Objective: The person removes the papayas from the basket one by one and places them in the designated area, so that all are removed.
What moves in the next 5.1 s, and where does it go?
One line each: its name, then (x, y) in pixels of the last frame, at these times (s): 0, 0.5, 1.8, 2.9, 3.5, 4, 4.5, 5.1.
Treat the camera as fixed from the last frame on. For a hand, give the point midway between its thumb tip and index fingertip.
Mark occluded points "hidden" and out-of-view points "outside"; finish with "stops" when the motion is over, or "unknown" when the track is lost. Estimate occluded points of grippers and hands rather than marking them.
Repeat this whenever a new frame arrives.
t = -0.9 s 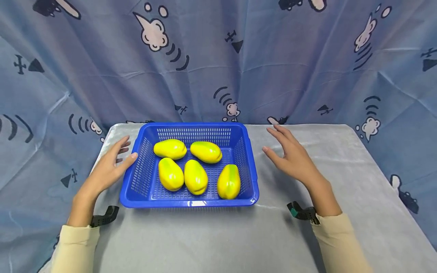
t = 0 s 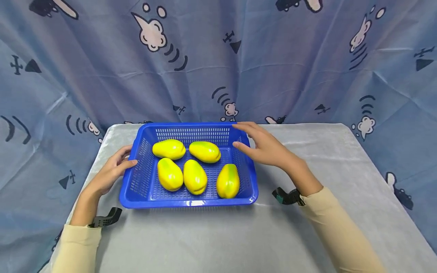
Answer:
yellow-green papaya: (205, 152) (205, 152) (204, 151) (205, 152) (206, 153) (208, 150) (215, 142) (228, 140)
right hand: (241, 135) (231, 136) (204, 147) (206, 150) (208, 151) (211, 148) (221, 139) (236, 136)

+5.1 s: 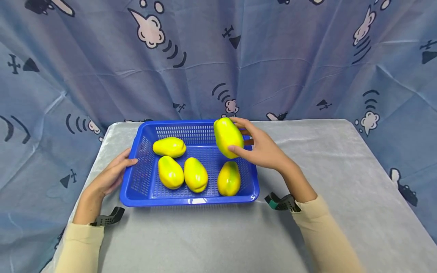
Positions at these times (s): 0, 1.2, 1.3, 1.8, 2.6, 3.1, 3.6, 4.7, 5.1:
yellow-green papaya: (229, 138) (267, 139) (269, 141) (269, 145) (266, 152) stops
right hand: (236, 134) (278, 134) (279, 135) (279, 140) (274, 147) (274, 148) (275, 147) (273, 142) (265, 142)

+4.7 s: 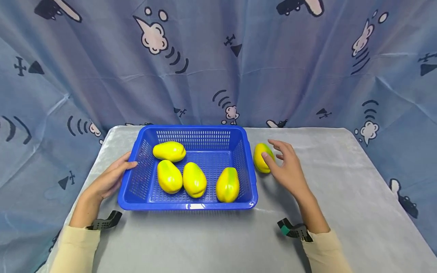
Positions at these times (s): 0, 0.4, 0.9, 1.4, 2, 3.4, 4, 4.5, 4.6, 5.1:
yellow-green papaya: (227, 185) (227, 185) (227, 185) (227, 185) (227, 185) (227, 186) (225, 187) (219, 188) stops
right hand: (272, 148) (264, 148) (252, 142) (243, 138) (225, 148) (228, 186) (232, 189) (221, 186) (220, 187) (223, 188)

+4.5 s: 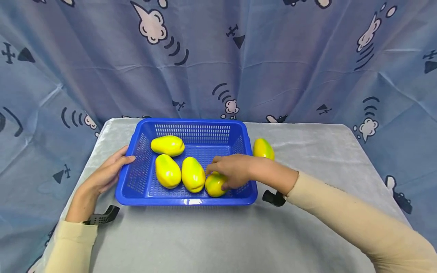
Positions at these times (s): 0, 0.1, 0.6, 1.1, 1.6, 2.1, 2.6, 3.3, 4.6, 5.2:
yellow-green papaya: (218, 184) (218, 184) (219, 186) (219, 185) (216, 177) (219, 170) (227, 159) (250, 147) (273, 141) (282, 142)
right hand: (221, 182) (219, 183) (223, 184) (220, 186) (218, 176) (221, 166) (234, 152) (262, 139) (283, 134) (292, 134)

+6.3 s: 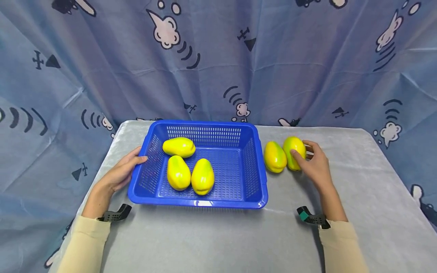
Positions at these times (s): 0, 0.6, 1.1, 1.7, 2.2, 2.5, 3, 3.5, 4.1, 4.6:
right hand: (305, 145) (304, 145) (306, 144) (304, 145) (307, 144) (308, 142) (306, 139) (297, 138) (274, 137) (256, 136)

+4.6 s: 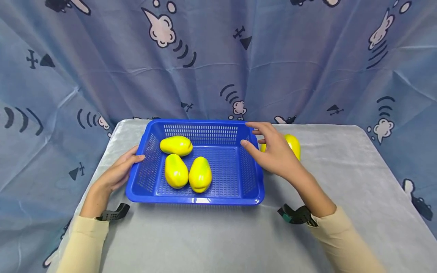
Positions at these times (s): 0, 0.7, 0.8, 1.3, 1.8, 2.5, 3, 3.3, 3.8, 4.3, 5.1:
yellow-green papaya: (200, 174) (200, 174) (200, 174) (200, 174) (200, 175) (204, 173) (204, 172) (204, 172) (208, 170) (211, 166) (220, 157)
right hand: (253, 134) (231, 143) (228, 145) (216, 156) (209, 162) (199, 166) (200, 168) (201, 167) (205, 166) (210, 161) (221, 153)

